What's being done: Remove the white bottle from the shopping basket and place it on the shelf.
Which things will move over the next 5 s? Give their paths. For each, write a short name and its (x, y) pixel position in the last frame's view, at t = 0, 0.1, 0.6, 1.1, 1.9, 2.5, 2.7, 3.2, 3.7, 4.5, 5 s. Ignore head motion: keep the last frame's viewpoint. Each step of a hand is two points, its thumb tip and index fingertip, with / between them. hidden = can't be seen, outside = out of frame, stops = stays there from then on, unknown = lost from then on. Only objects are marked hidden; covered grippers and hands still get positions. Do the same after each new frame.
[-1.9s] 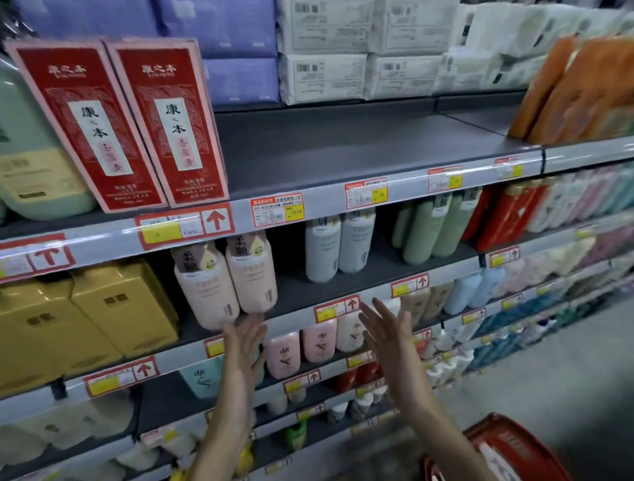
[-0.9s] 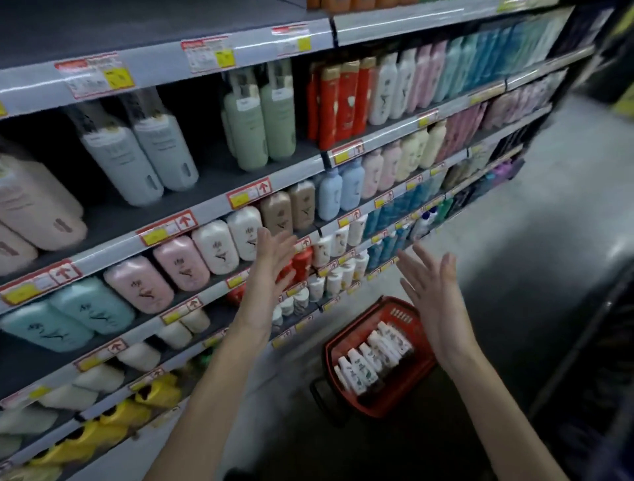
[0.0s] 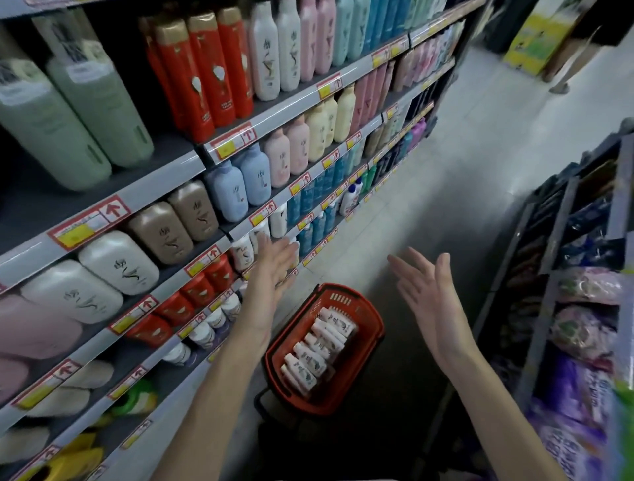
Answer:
white shampoo bottle with green leaf label: hidden hidden hidden hidden (327, 332) (327, 332) (327, 332) (325, 333) (319, 335) (308, 353) (314, 346)
left hand: (263, 235)/(294, 234) (266, 228)/(294, 231) (272, 243)/(292, 250) (307, 254)/(315, 266) (306, 300)/(312, 306) (304, 319)/(311, 324) (303, 321)/(309, 326) (295, 328)/(304, 330) (295, 325)/(302, 329) (290, 330)/(297, 333) (295, 328)/(302, 330)
right hand: (441, 255)/(402, 245) (433, 249)/(398, 241) (401, 249)/(375, 251) (388, 257)/(369, 262) (355, 298)/(350, 306) (339, 328)/(341, 326) (334, 338)/(337, 332) (334, 346)/(335, 338) (327, 348)/(326, 349) (317, 368)/(318, 365) (327, 327)/(336, 318)

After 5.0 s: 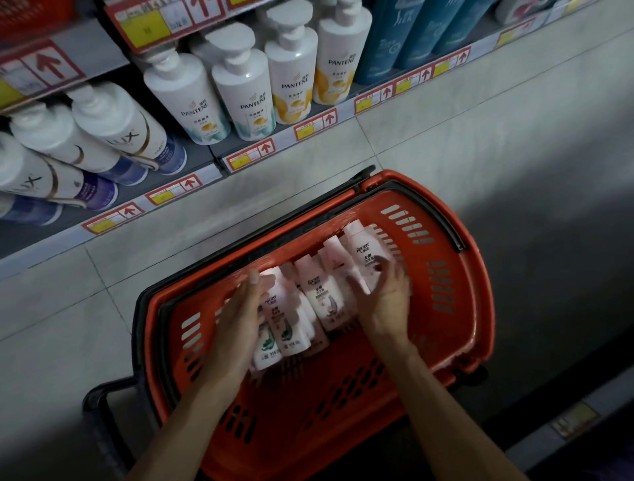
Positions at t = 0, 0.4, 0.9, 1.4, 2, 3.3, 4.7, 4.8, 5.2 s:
white Racien bottle with coconut label: (369, 256) (368, 256) (353, 265) (356, 274) (392, 281) (472, 295) hidden hidden hidden
white Racien bottle with coconut label: (345, 271) (345, 271) (345, 271) (345, 271) (341, 278) (398, 288) hidden hidden hidden
left hand: (250, 271)/(278, 273) (283, 274)/(302, 274) (286, 256)/(308, 261) (302, 261)/(316, 268) (342, 274)/(334, 276) (377, 267)/(371, 251) unknown
right hand: (346, 277)/(375, 262) (371, 281)/(400, 263) (355, 285)/(384, 272) (356, 288)/(369, 283) (394, 301)/(394, 284) (498, 334)/(469, 303) unknown

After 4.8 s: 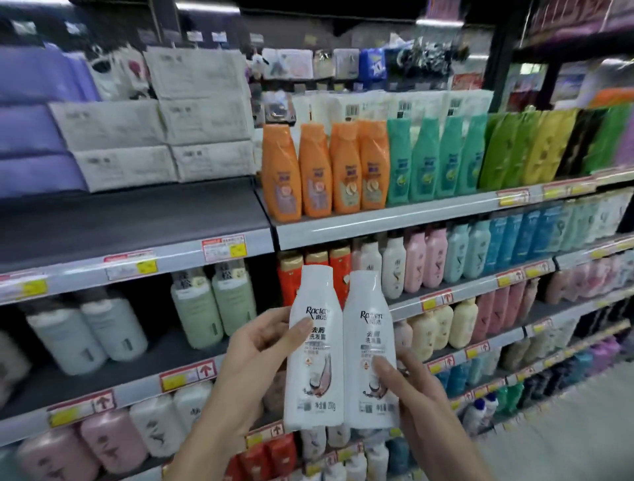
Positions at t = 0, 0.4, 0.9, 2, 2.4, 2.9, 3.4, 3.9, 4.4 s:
white Racien bottle with coconut label: (369, 351) (348, 263) (278, 198) (206, 174) (200, 169) (205, 173) (218, 167) stops
white Racien bottle with coconut label: (314, 349) (290, 265) (214, 203) (179, 187) (173, 183) (178, 187) (194, 181) stops
left hand: (308, 328)/(312, 315) (282, 243)/(281, 232) (207, 176)/(207, 163) (168, 176)/(161, 164) (169, 144)/(159, 129) (175, 140)/(171, 134) (191, 136)/(186, 133) (193, 136)/(187, 134) (201, 130)/(186, 119)
right hand: (375, 367)/(366, 348) (355, 273)/(342, 262) (280, 209)/(276, 200) (208, 183)/(211, 160) (190, 152)/(204, 128) (206, 144)/(202, 133) (221, 138)/(216, 127) (222, 140)/(217, 126) (207, 139)/(214, 121)

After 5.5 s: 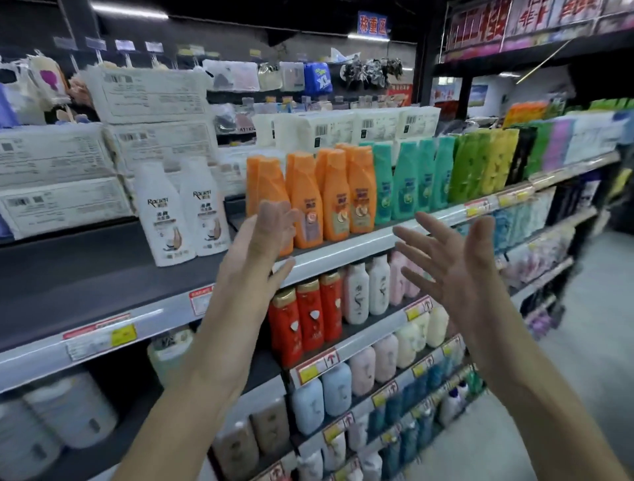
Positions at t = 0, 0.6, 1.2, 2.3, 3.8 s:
left hand: (277, 216)/(299, 195) (396, 263)/(404, 276) (466, 358)/(459, 358) outside outside

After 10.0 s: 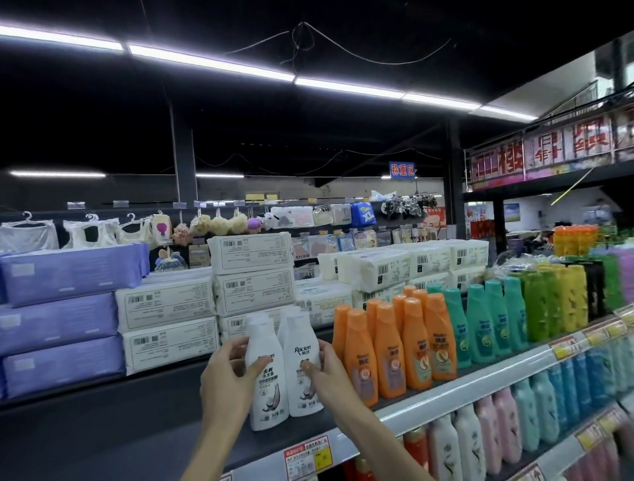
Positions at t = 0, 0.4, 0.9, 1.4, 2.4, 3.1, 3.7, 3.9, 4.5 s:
left hand: (269, 359)/(253, 343) (258, 341)/(223, 329) (328, 370)/(294, 333) (506, 450)/(422, 378) outside outside outside outside outside
right hand: (303, 362)/(306, 343) (307, 358)/(326, 337) (398, 353)/(392, 347) (607, 445)/(535, 399) outside outside outside outside outside

